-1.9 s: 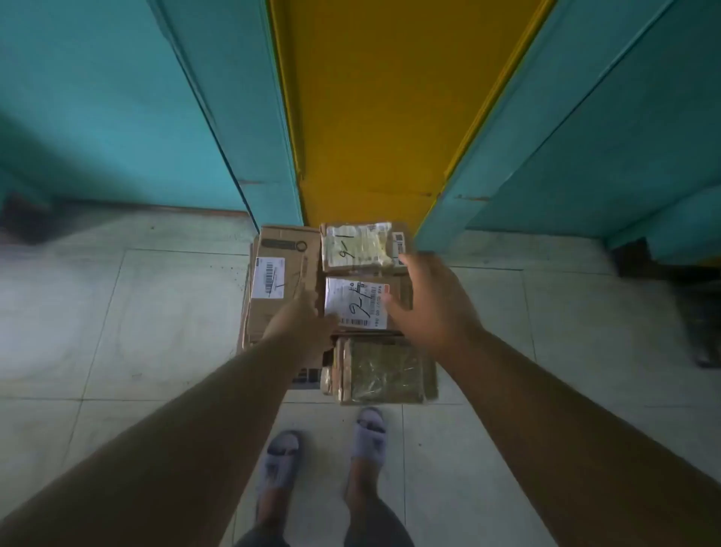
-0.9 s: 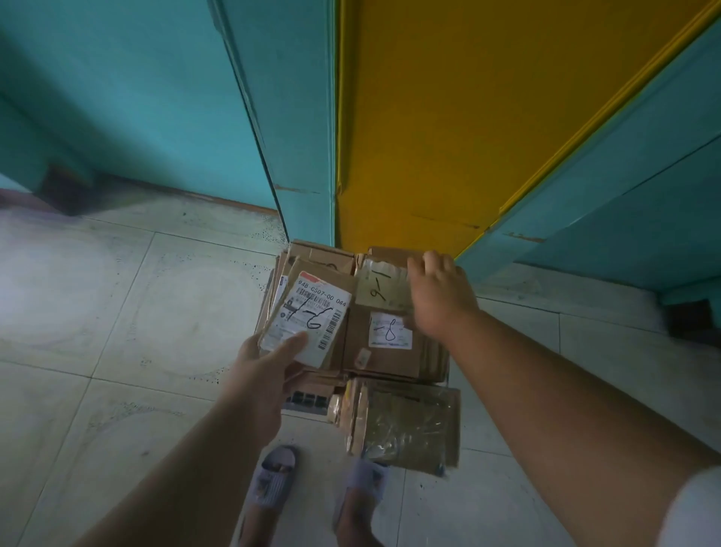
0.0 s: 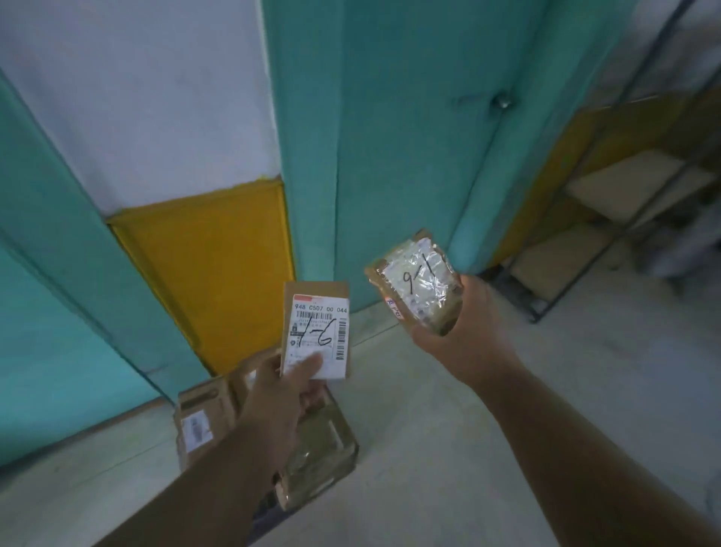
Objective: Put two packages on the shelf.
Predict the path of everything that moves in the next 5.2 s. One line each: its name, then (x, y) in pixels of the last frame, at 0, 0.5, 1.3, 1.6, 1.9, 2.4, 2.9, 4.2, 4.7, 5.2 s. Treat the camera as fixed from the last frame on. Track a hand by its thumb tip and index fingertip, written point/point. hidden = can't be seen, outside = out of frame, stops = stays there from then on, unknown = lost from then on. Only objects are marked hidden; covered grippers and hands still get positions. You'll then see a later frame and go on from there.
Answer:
small cardboard box with white label marked 1-6: (317, 329) (670, 245) outside outside outside outside outside outside hidden hidden
small tape-wrapped parcel with yellowish label marked 1-6: (417, 283) outside outside outside outside outside outside outside hidden hidden
left hand: (319, 357)/(316, 349) (651, 276)/(639, 268) outside outside outside outside outside outside outside outside
right hand: (412, 330)/(452, 279) outside outside outside outside outside outside outside outside outside

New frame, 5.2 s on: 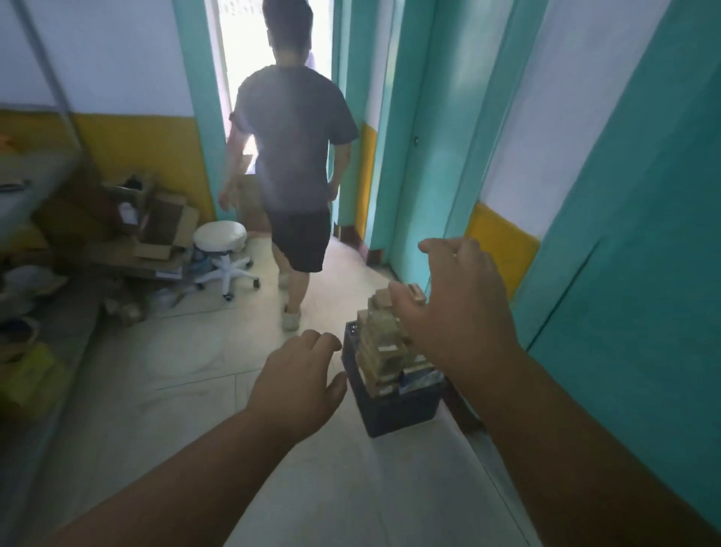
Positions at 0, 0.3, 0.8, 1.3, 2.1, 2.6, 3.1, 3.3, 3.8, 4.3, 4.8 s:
tape-wrapped brown box marked 1-7: (383, 336) (383, 336) (383, 336) (383, 336) (382, 325) (388, 295) (384, 273) (379, 287) (363, 311) (366, 311) (373, 306)
left hand: (351, 369)/(343, 343) (335, 279)/(335, 268) (375, 246)/(382, 240) (365, 277)/(380, 273) (382, 301)/(386, 299) (385, 264)/(384, 277) (368, 252)/(380, 261) (365, 262)/(371, 270) (358, 296)/(359, 303) (359, 295)/(362, 303) (366, 290)/(371, 299)
right hand: (394, 280)/(420, 246) (358, 218)/(381, 201) (404, 199)/(426, 193) (394, 241)/(411, 242) (394, 309)/(396, 313) (395, 270)/(408, 276) (392, 247)/(396, 248) (395, 263)/(394, 272) (379, 332)/(397, 355) (380, 339)/(393, 361) (400, 319)/(413, 336)

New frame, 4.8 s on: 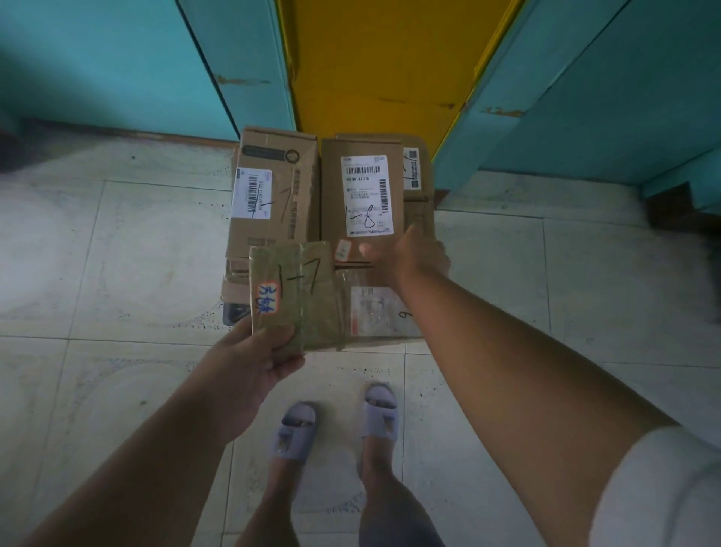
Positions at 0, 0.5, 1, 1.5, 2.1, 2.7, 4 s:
tape-wrapped brown box marked 1-7: (295, 295) (288, 291) (324, 273) outside outside hidden hidden
flat cardboard box marked 1-8 with small red-edged sticker: (363, 199) (362, 190) outside hidden hidden hidden hidden
left hand: (289, 333)/(297, 310) (281, 329)/(288, 308) (300, 366)/(325, 319) outside unknown
right hand: (360, 244)/(405, 235) (373, 227)/(404, 220) outside unknown

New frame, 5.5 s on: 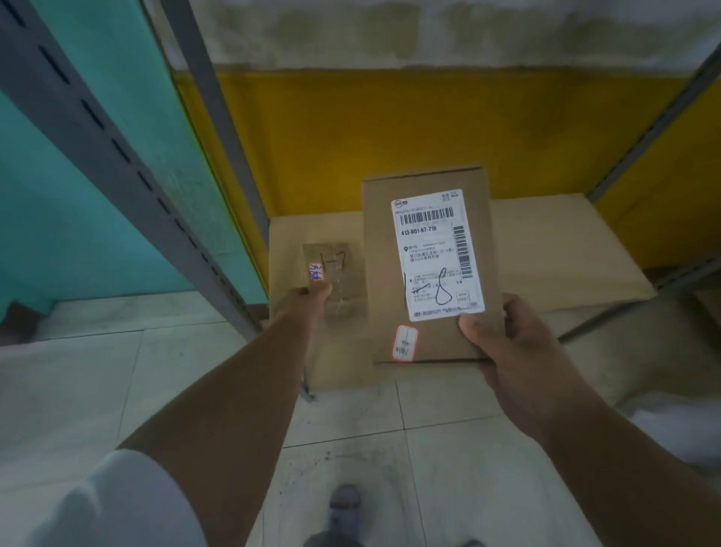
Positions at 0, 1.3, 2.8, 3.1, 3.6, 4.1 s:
flat cardboard box marked 1-8 with small red-edged sticker: (431, 266) (349, 397) (334, 334) stops
left hand: (333, 276)/(326, 302) (313, 444)/(300, 438) outside outside outside outside
right hand: (460, 319)/(464, 303) (367, 414)/(374, 405) outside outside unknown

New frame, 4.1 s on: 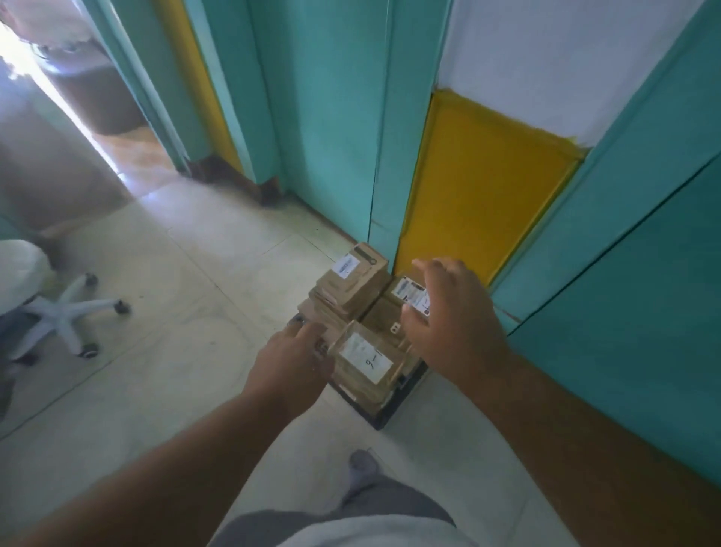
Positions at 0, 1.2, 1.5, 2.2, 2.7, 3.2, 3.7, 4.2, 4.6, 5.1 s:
cardboard box with black printed stripe marked 1-7: (351, 276) (355, 274) (318, 245) (302, 259) (340, 285) outside outside hidden hidden hidden
larger flat plain cardboard box marked 1-8: hidden hidden (349, 271) (347, 263) (402, 287) outside hidden hidden hidden hidden
left hand: (333, 352)/(329, 327) (330, 274)/(330, 272) (297, 253)/(301, 249) (274, 263)/(283, 255) (303, 281)/(317, 272) outside/(548, 532) outside unknown
right hand: (406, 308)/(419, 268) (355, 296)/(355, 294) (341, 291)/(349, 287) (332, 275)/(353, 285) (368, 301)/(396, 315) outside unknown

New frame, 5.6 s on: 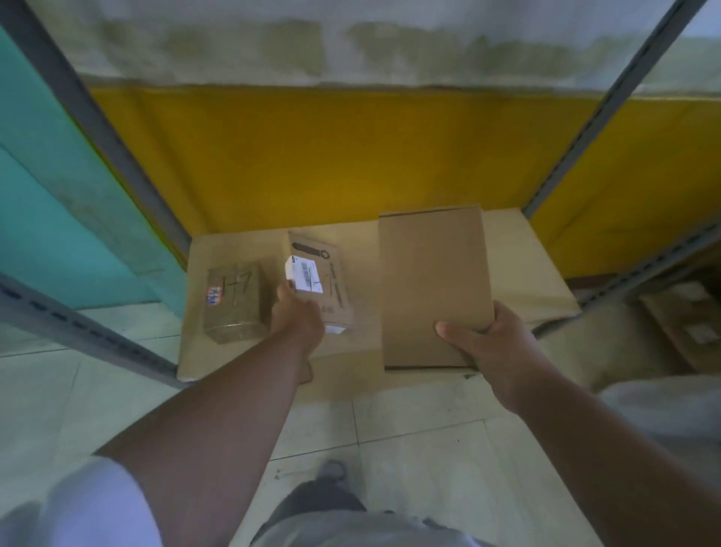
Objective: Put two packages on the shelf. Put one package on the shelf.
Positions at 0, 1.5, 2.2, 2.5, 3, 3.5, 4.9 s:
larger flat plain cardboard box marked 1-8: (435, 288) (422, 479) (338, 410) (337, 365) (329, 360) (253, 451) hidden
left hand: (307, 301)/(291, 281) (357, 544)/(359, 530) (328, 437)/(314, 424) (326, 412)/(315, 399) (316, 420)/(305, 407) outside outside
right hand: (434, 329)/(450, 308) (431, 462)/(431, 408) (360, 429)/(362, 402) (353, 374)/(356, 360) (342, 369)/(354, 362) (206, 537)/(194, 493) unknown

